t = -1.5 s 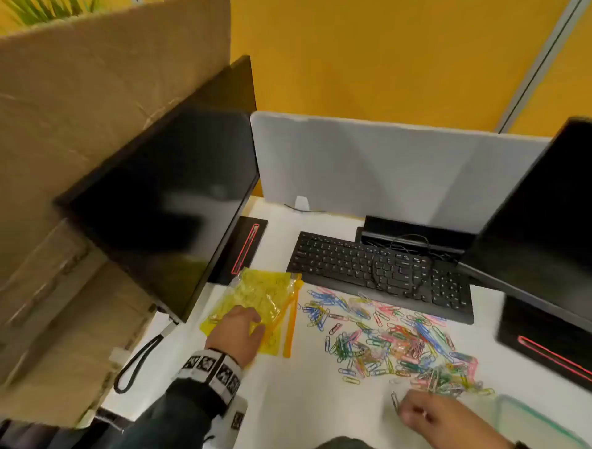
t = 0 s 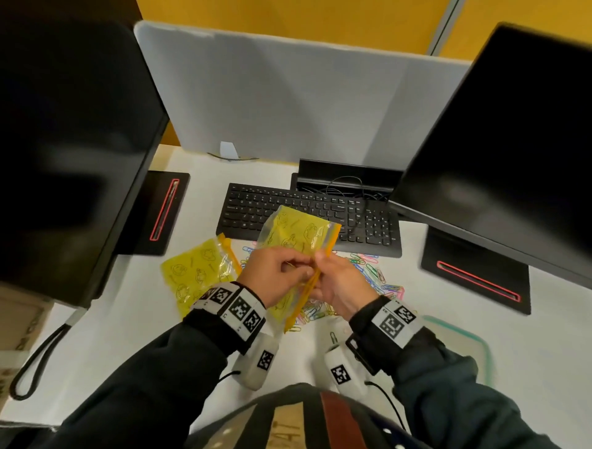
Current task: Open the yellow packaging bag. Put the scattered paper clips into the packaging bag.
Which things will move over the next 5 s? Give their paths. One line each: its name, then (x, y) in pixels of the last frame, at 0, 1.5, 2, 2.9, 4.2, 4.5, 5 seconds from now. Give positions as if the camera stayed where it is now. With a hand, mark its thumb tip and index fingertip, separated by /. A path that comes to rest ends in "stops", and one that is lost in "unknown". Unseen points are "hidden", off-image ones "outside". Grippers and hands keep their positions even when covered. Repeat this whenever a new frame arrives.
yellow zip packaging bag: (296, 250) (302, 261) (316, 278) (343, 274) (332, 279) (330, 278) (332, 284)
colorful paper clips: (365, 282) (365, 282) (357, 287) (418, 213) (352, 302) (352, 298) (354, 272)
left hand: (312, 271)/(314, 256) (288, 257)/(306, 244) (313, 286)/(310, 257) (333, 289)/(319, 282) (322, 291)/(303, 285) (319, 291)/(300, 284) (328, 291)/(317, 283)
right hand: (314, 251)/(298, 256) (366, 298)/(376, 282) (360, 294)/(357, 281) (394, 196)/(406, 182) (340, 341)/(358, 300) (365, 309)/(359, 301) (368, 270)/(353, 267)

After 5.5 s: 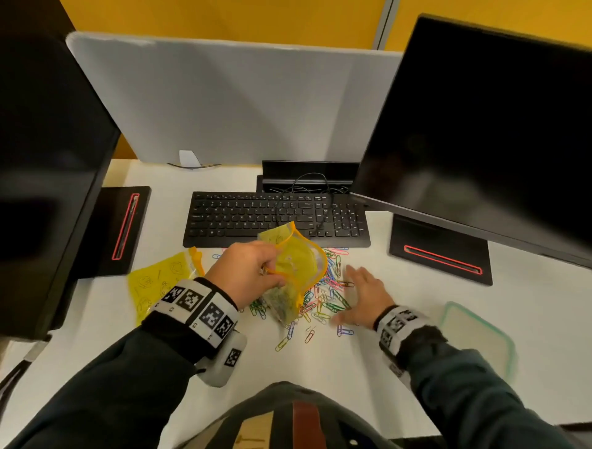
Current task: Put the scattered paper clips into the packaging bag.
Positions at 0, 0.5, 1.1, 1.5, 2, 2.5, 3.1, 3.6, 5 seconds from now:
yellow zip packaging bag: (293, 270) (291, 273) (302, 274) (288, 264) (284, 263) (283, 264) (293, 268) (286, 266) (294, 268)
colorful paper clips: (324, 296) (317, 299) (326, 229) (313, 300) (318, 289) (319, 286) (325, 289) (318, 286) (319, 294)
left hand: (286, 285)/(265, 280) (286, 288)/(264, 281) (297, 290)/(275, 280) (281, 277)/(259, 274) (276, 277)/(256, 273) (275, 280)/(254, 276) (288, 284)/(264, 279) (280, 282)/(257, 279) (288, 283)/(264, 278)
right hand: (332, 320)/(349, 268) (326, 301)/(321, 297) (318, 238)/(324, 224) (331, 290)/(324, 270) (329, 345)/(328, 322) (295, 363)/(294, 340) (325, 326)/(348, 295) (351, 337)/(313, 303) (324, 326)/(325, 271)

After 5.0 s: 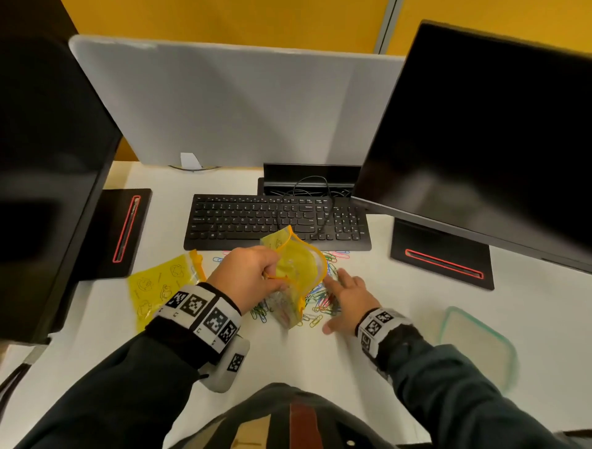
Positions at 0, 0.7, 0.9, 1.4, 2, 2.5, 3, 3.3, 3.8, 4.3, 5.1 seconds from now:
yellow zip packaging bag: (295, 273) (294, 274) (300, 279) (291, 275) (268, 261) (271, 261) (288, 274) (279, 275) (288, 284) (287, 282) (284, 280)
colorful paper clips: (319, 298) (346, 270) (309, 263) (316, 303) (298, 296) (296, 305) (318, 312) (308, 309) (309, 315) (308, 257) (306, 304)
left hand: (289, 288)/(264, 283) (287, 288)/(265, 282) (296, 288)/(276, 282) (284, 291)/(259, 286) (260, 276)/(239, 276) (262, 278)/(241, 277) (278, 289)/(257, 286) (271, 290)/(248, 289) (281, 299)/(257, 296) (283, 295)/(259, 287) (279, 296)/(251, 289)
right hand: (325, 330)/(325, 275) (348, 264)/(335, 260) (323, 256)/(308, 256) (355, 265)/(346, 246) (314, 289)/(300, 254) (309, 303)/(292, 276) (342, 340)/(347, 309) (314, 345)/(321, 274) (329, 297)/(324, 291) (294, 266)/(297, 250) (315, 297)/(311, 290)

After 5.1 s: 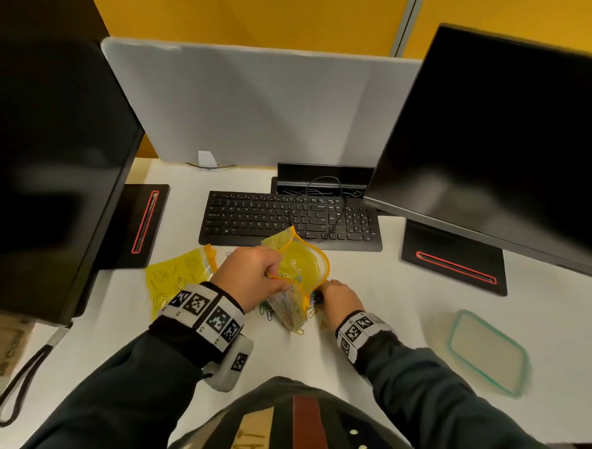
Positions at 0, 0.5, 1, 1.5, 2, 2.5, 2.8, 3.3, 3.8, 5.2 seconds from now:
yellow zip packaging bag: (297, 274) (295, 273) (291, 268) (285, 266) (286, 270) (291, 273) (294, 275) (284, 269) (277, 268) (263, 262)
colorful paper clips: (316, 301) (349, 265) (317, 309) (307, 303) (308, 301) (339, 244) (320, 299) (300, 308) (308, 302) (289, 299)
left hand: (291, 289)/(265, 281) (290, 288)/(265, 279) (285, 283)/(261, 277) (279, 281)/(252, 277) (280, 286)/(255, 280) (285, 288)/(259, 279) (293, 287)/(269, 279) (280, 283)/(253, 278) (274, 284)/(248, 279) (255, 276)/(233, 274)
right hand: (325, 295)/(321, 288) (353, 262)/(352, 257) (342, 306)/(358, 280) (316, 328)/(313, 272) (319, 296)/(315, 290) (341, 256)/(338, 249) (301, 261)/(298, 245) (310, 309)/(305, 279) (325, 291)/(318, 291) (300, 322)/(302, 287)

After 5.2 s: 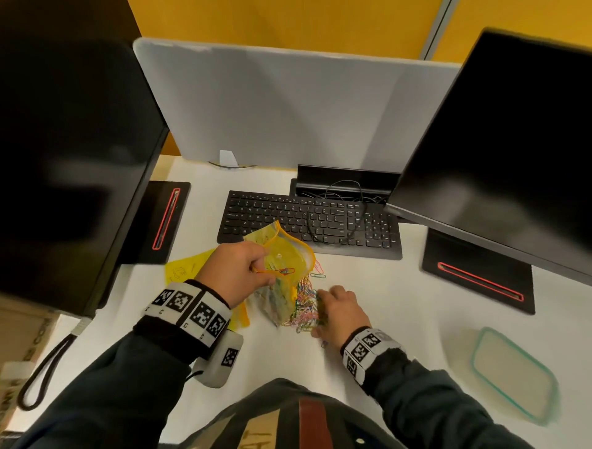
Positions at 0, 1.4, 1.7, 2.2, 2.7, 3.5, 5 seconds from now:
yellow zip packaging bag: (283, 268) (313, 280) (319, 291) (280, 281) (265, 270) (274, 265) (299, 307)
colorful paper clips: (305, 304) (341, 318) (341, 318) (308, 307) (299, 299) (306, 297) (326, 308)
left hand: (274, 281)/(253, 278) (304, 293)/(284, 285) (311, 305)/(290, 297) (273, 292)/(261, 284) (256, 282)/(237, 281) (264, 278)/(246, 275) (286, 319)/(271, 321)
right hand: (315, 329)/(319, 292) (391, 357)/(394, 346) (371, 373)/(388, 364) (330, 305)/(323, 294) (322, 293)/(308, 280) (315, 322)/(324, 267) (353, 320)/(343, 295)

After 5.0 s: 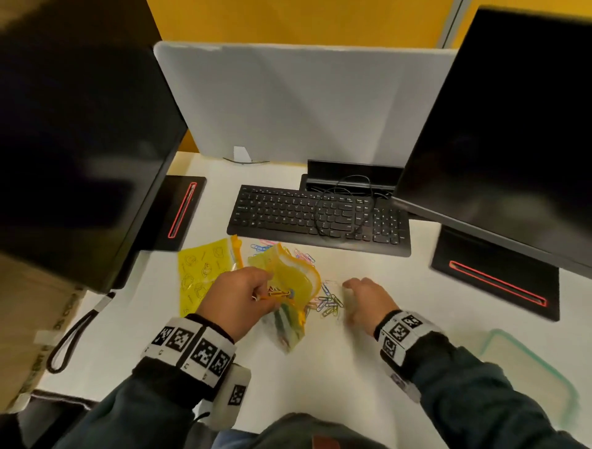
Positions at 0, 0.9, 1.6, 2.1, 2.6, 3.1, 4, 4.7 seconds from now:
yellow zip packaging bag: (290, 292) (278, 284) (271, 293) (251, 296) (261, 287) (271, 282) (257, 281) (282, 277)
colorful paper clips: (326, 300) (307, 294) (286, 271) (291, 279) (292, 301) (299, 255) (290, 291) (308, 242)
left hand: (278, 304)/(260, 303) (265, 302)/(245, 301) (271, 302)/(248, 299) (239, 310)/(217, 311) (250, 298)/(230, 298) (263, 293)/(242, 289) (244, 297)/(222, 298) (278, 289)/(257, 287)
right hand: (352, 313)/(344, 288) (318, 298)/(310, 297) (280, 274)/(273, 269) (306, 304)/(304, 274) (308, 297)/(304, 295) (302, 264)/(295, 263) (305, 278)/(294, 265) (313, 251)/(310, 244)

